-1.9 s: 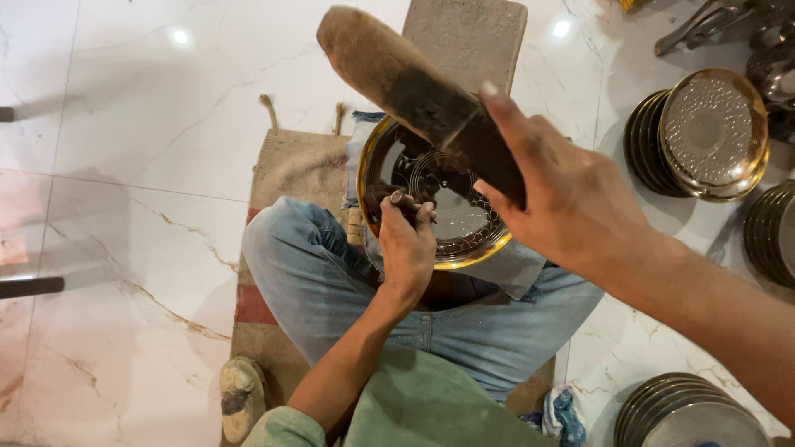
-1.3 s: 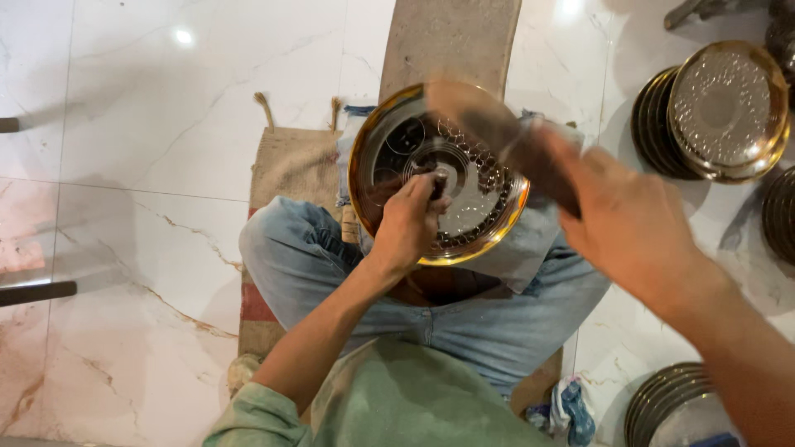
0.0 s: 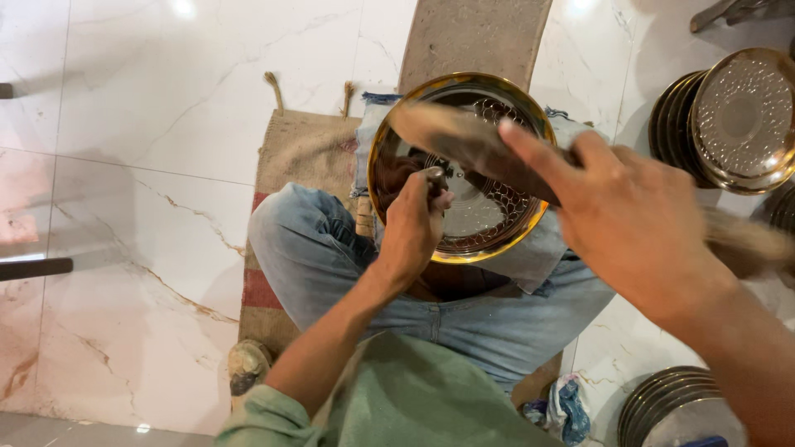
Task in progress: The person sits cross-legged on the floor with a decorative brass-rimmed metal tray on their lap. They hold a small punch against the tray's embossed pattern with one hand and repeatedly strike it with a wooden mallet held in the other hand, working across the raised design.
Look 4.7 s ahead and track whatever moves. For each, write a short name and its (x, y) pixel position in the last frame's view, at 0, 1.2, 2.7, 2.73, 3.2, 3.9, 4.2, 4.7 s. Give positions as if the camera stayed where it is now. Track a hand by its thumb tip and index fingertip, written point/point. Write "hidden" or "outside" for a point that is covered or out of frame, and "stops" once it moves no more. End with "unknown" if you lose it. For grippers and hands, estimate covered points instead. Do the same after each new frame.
wooden mallet: (565, 180) (594, 273) (617, 220) (627, 212) (584, 249) (556, 310) (555, 306) (552, 316)
small metal punch: (435, 186) (431, 187) (488, 204) (490, 205) (492, 218) (355, 197) (338, 214) (367, 138)
left hand: (444, 194)/(435, 177) (455, 193)/(440, 176) (487, 226)/(502, 193) (486, 227)/(502, 195) (484, 238)/(501, 210) (377, 200)/(363, 179) (361, 222)/(346, 198) (401, 153)/(375, 117)
right hand: (559, 195)/(520, 123) (553, 291)/(582, 277) (591, 255)/(618, 184) (591, 258)/(614, 189) (571, 279)/(600, 218) (527, 315)/(567, 287) (528, 314)/(562, 283) (529, 321)/(557, 300)

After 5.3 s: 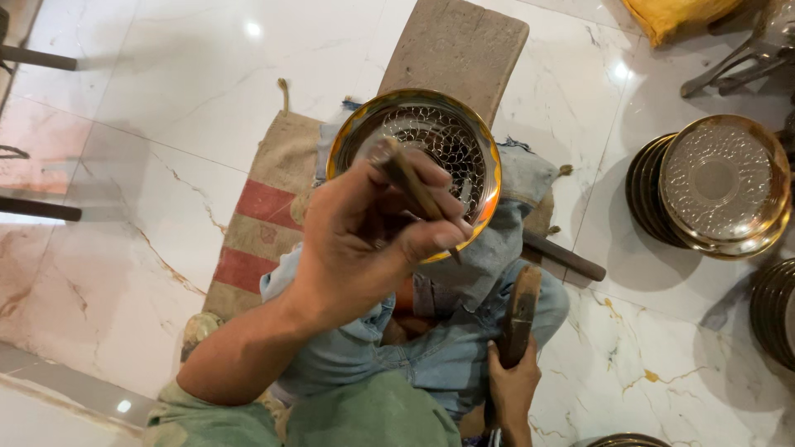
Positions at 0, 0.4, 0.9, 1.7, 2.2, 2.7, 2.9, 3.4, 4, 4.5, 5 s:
wooden mallet: (513, 341) (512, 330) (512, 327) (604, 318) (506, 334) (539, 269) (525, 250) (544, 221) (563, 242) (541, 306) (578, 248)
small metal punch: (419, 196) (372, 159) (340, 144) (471, 215) (464, 238) (444, 199) (429, 187) (320, 132) (291, 110) (391, 169) (446, 176)
left hand: (445, 230)/(435, 181) (403, 192)/(391, 155) (359, 174)/(355, 140) (454, 230)/(490, 209) (446, 244)/(484, 245) (437, 216)/(456, 194) (428, 191)/(436, 170) (324, 100)/(336, 103) (304, 101)/(293, 93) (411, 186)/(406, 158) (444, 195)/(459, 160)
right hand: (491, 343)/(520, 327) (490, 333)/(518, 316) (488, 330)/(525, 315) (525, 312)/(614, 299) (473, 334)/(531, 319) (527, 288)/(547, 216) (529, 287)/(546, 212) (505, 237)/(539, 184) (517, 248)/(573, 217) (502, 315)/(555, 295) (532, 262)/(607, 230)

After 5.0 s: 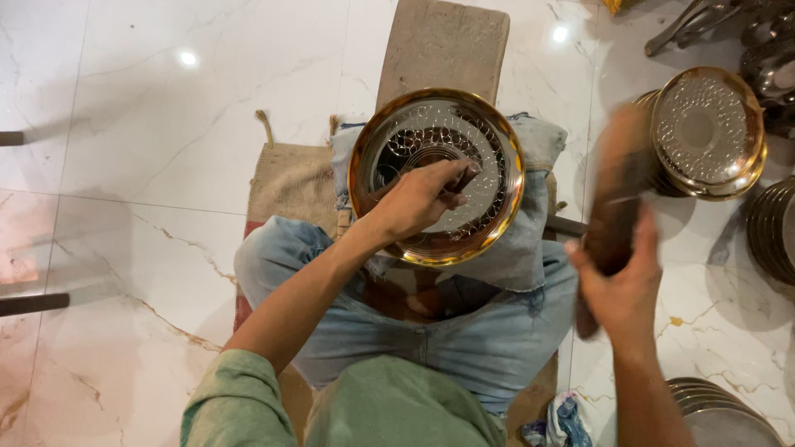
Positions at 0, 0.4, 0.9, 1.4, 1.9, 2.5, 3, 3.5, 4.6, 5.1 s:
wooden mallet: (612, 223) (561, 183) (589, 196) (576, 265) (565, 247) (515, 181) (614, 176) (572, 266) (524, 181) (589, 242)
small metal punch: (462, 179) (436, 182) (466, 184) (488, 214) (471, 206) (416, 199) (452, 188) (484, 218) (425, 199) (458, 196)
left hand: (464, 198)/(471, 160) (447, 195)/(440, 175) (467, 202)/(473, 167) (476, 228)/(506, 207) (467, 221)/(489, 198) (436, 207)/(421, 197) (459, 206)/(457, 174) (472, 235)/(501, 213) (438, 214)/(425, 198) (462, 218)/(464, 177)
right hand: (568, 245)/(638, 201) (568, 215)/(540, 146) (573, 211)/(601, 147) (540, 278)/(590, 242) (552, 271)/(580, 219) (554, 211)/(493, 153) (563, 205)/(631, 134) (546, 284)/(598, 248) (528, 209)/(505, 126) (538, 266)/(583, 234)

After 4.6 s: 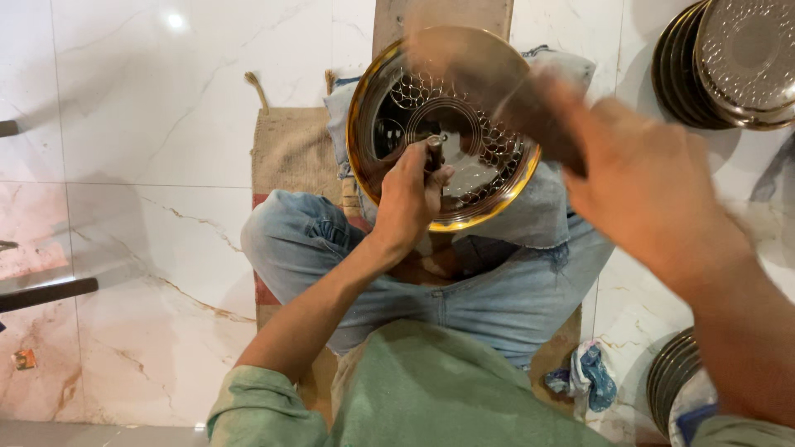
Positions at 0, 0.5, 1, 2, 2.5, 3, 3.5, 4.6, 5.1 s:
wooden mallet: (547, 124) (618, 186) (592, 181) (611, 211) (577, 163) (611, 182) (604, 239) (576, 159) (613, 198)
small metal punch: (434, 154) (470, 147) (477, 156) (488, 175) (437, 167) (482, 162) (498, 193) (438, 163) (484, 177)
left hand: (449, 169)/(434, 153) (476, 172)/(476, 125) (477, 180)/(487, 143) (474, 194)/(501, 163) (446, 181)/(442, 154) (474, 184)/(492, 140) (482, 208)/(506, 191) (450, 181)/(447, 152) (471, 197)/(495, 160)
right hand: (551, 157)/(522, 58) (560, 217)/(611, 177) (586, 208)/(595, 136) (560, 240)/(610, 182) (568, 180)/(536, 94) (572, 211)/(651, 137) (555, 258)/(607, 216) (571, 187)/(566, 100) (577, 230)/(661, 158)

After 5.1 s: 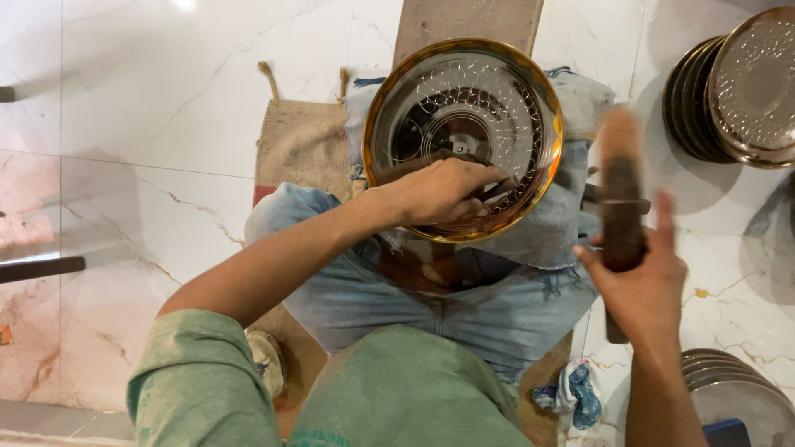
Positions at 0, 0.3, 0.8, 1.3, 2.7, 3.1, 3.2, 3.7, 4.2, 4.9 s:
wooden mallet: (621, 223) (594, 253) (539, 314) (585, 256) (591, 361) (654, 121) (595, 177) (563, 256) (599, 233) (522, 118)
small metal punch: (496, 191) (498, 204) (493, 240) (484, 200) (442, 164) (449, 161) (451, 168) (488, 199) (473, 168) (422, 165)
left hand: (481, 210)/(508, 175) (483, 221)/(515, 190) (474, 244)/(486, 241) (471, 218)/(495, 191) (461, 186)/(448, 142) (458, 184)/(449, 144) (460, 187)/(457, 147) (475, 220)/(509, 198) (463, 194)/(480, 149) (435, 179)/(424, 149)
right hand: (582, 252)/(672, 189) (562, 271)/(617, 221) (515, 322)/(563, 301) (546, 284)/(586, 223) (588, 348)/(707, 289) (572, 181)/(636, 94) (578, 186)/(589, 109) (553, 272)/(604, 229) (562, 251)/(636, 203) (558, 175)/(502, 98)

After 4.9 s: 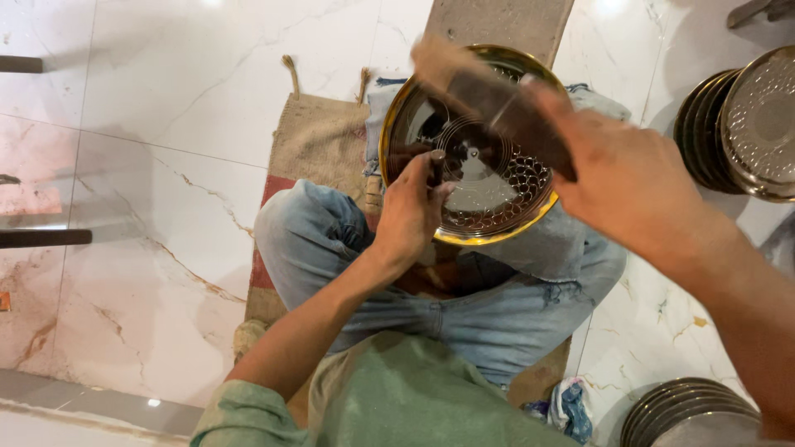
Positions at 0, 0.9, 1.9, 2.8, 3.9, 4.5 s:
wooden mallet: (540, 130) (607, 267) (579, 210) (584, 184) (651, 228) (576, 183)
small metal punch: (436, 169) (492, 213) (474, 184) (463, 182) (481, 189) (446, 183)
left hand: (448, 185)/(440, 154) (475, 229)/(508, 206) (466, 204)/(479, 175) (460, 202)/(468, 169) (471, 211)/(490, 172) (451, 197)/(447, 171)
right hand: (570, 189)/(523, 109) (547, 284)/(600, 247) (559, 236)/(602, 169) (575, 229)/(576, 156) (583, 242)/(677, 209) (575, 194)/(548, 126)

